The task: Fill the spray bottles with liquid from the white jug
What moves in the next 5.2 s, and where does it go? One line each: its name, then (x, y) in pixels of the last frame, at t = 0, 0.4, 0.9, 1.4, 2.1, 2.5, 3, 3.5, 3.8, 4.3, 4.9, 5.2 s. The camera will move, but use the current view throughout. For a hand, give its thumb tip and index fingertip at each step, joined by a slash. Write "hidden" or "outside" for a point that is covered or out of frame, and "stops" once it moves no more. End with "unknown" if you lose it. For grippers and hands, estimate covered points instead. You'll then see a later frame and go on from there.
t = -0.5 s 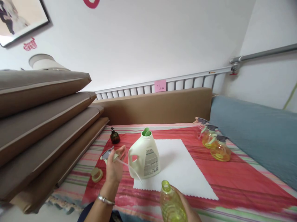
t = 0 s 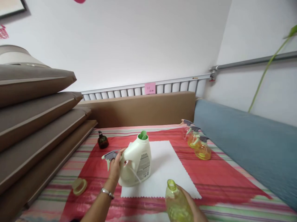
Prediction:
white jug with green spout: (137, 162) (154, 159) (160, 155) (161, 156) (160, 158) (158, 158) (158, 158) (156, 159) (150, 159) (141, 161) (136, 162) (135, 161)
ribbed yellow spray bottle: (178, 204) (194, 152) (199, 148) (199, 144) (203, 134) (200, 132) (199, 132) (197, 131) (185, 135) (169, 132) (166, 144) (170, 186)
gray and pale green spray head: (110, 157) (133, 150) (142, 143) (144, 143) (146, 144) (145, 145) (144, 146) (143, 147) (134, 149) (122, 155) (113, 156) (112, 155)
left hand: (121, 152)/(125, 148) (143, 150)/(146, 148) (152, 144)/(153, 145) (154, 144)/(154, 144) (155, 146)/(155, 146) (153, 146)/(154, 147) (152, 146)/(153, 147) (150, 147)/(152, 148) (142, 148)/(146, 149) (129, 152)/(135, 151) (120, 152)/(128, 152) (119, 151)/(126, 152)
right hand: (177, 215)/(175, 186) (197, 162)/(193, 141) (206, 152)/(195, 139) (211, 145)/(192, 137) (198, 145)/(187, 139) (196, 146)/(185, 141) (195, 147)/(184, 140) (193, 147)/(181, 139) (191, 142)/(175, 135) (176, 134)/(159, 129) (167, 154)/(162, 134) (169, 195)/(169, 170)

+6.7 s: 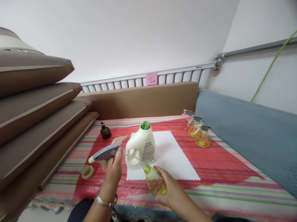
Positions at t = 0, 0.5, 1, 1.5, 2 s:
ribbed yellow spray bottle: (155, 181) (150, 182) (154, 194) (140, 180) (137, 184)
gray and pale green spray head: (105, 154) (125, 157) (126, 155) (108, 154) (105, 155)
left hand: (120, 145)/(126, 138) (138, 157)/(148, 158) (141, 155)/(146, 167) (122, 146)/(126, 154) (119, 150)/(125, 159)
right hand: (160, 197)/(155, 167) (151, 201)/(150, 165) (161, 201)/(147, 169) (149, 196)/(149, 168) (150, 183)/(138, 176)

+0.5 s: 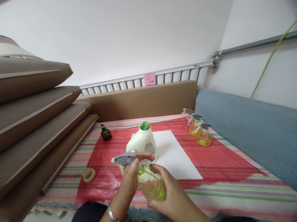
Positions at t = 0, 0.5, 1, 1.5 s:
ribbed yellow spray bottle: (151, 183) (154, 196) (141, 181) (138, 185)
gray and pale green spray head: (124, 159) (125, 157) (108, 156) (105, 158)
left hand: (137, 158)/(148, 159) (140, 156)/(146, 168) (121, 148)/(126, 156) (118, 152)/(125, 160)
right hand: (153, 202)/(151, 166) (161, 202)/(148, 170) (151, 197)/(150, 169) (150, 184)/(139, 177)

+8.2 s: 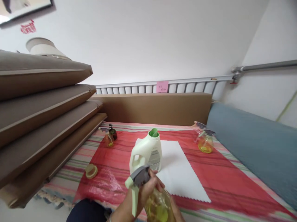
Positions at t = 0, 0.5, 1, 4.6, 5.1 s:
white jug with green spout: (148, 153) (148, 153) (148, 153) (161, 153) (169, 152)
smooth yellow spray bottle: (159, 207) (158, 207) (159, 204) (204, 151) (205, 143)
gray and pale green spray head: (139, 178) (132, 170) (134, 174) (139, 147) (149, 143)
left hand: (158, 178)/(160, 189) (150, 172)/(153, 182) (152, 174)/(153, 181) (147, 143)/(148, 141) (158, 140)/(158, 140)
right hand: (168, 194)/(156, 184) (168, 200)/(155, 186) (172, 196)/(150, 187) (218, 150)/(208, 143) (213, 138)/(210, 135)

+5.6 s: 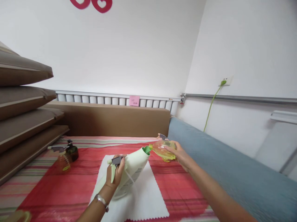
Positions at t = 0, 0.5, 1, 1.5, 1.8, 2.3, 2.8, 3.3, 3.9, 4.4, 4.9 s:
white jug with green spout: (132, 170) (133, 171) (131, 172) (116, 177) (111, 179) (115, 173) stops
smooth yellow spray bottle: (162, 150) (161, 145) (147, 142) (139, 138) (136, 147) (129, 211) (131, 213) (123, 213) (114, 216) (110, 217) (107, 218)
gray and pale green spray head: (116, 161) (117, 162) (114, 165) (93, 173) (83, 178) (51, 178) (49, 179) (80, 187) (73, 187) stops
left hand: (124, 158)/(125, 157) (126, 159)/(127, 157) (123, 160)/(125, 159) (102, 166)/(106, 162) (92, 169)/(99, 166) (61, 165)/(76, 160) (60, 166)/(75, 158) (95, 177)/(108, 180) (90, 175)/(100, 180) (93, 175)/(102, 184) (91, 175)/(100, 185)

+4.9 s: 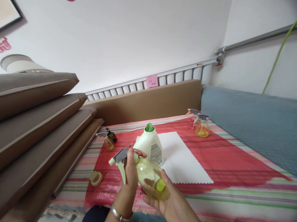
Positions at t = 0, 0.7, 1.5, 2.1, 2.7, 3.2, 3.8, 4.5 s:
smooth yellow spray bottle: (152, 178) (146, 178) (141, 193) (141, 193) (142, 197) (142, 198) (137, 198) (140, 200)
gray and pale green spray head: (120, 156) (111, 153) (105, 158) (108, 157) (107, 160) (105, 161) (98, 166) (105, 163)
left hand: (130, 149)/(140, 156) (121, 146)/(130, 154) (118, 151)/(126, 163) (120, 151)/(128, 163) (121, 153)/(127, 165) (121, 155)/(127, 166) (115, 159)/(122, 169) (120, 158)/(126, 170)
right hand: (161, 169)/(151, 168) (145, 193)/(152, 162) (155, 181)/(133, 199) (156, 184)/(136, 202) (152, 181)/(131, 208) (147, 216)/(141, 176) (148, 203)/(138, 178) (152, 192)/(130, 195)

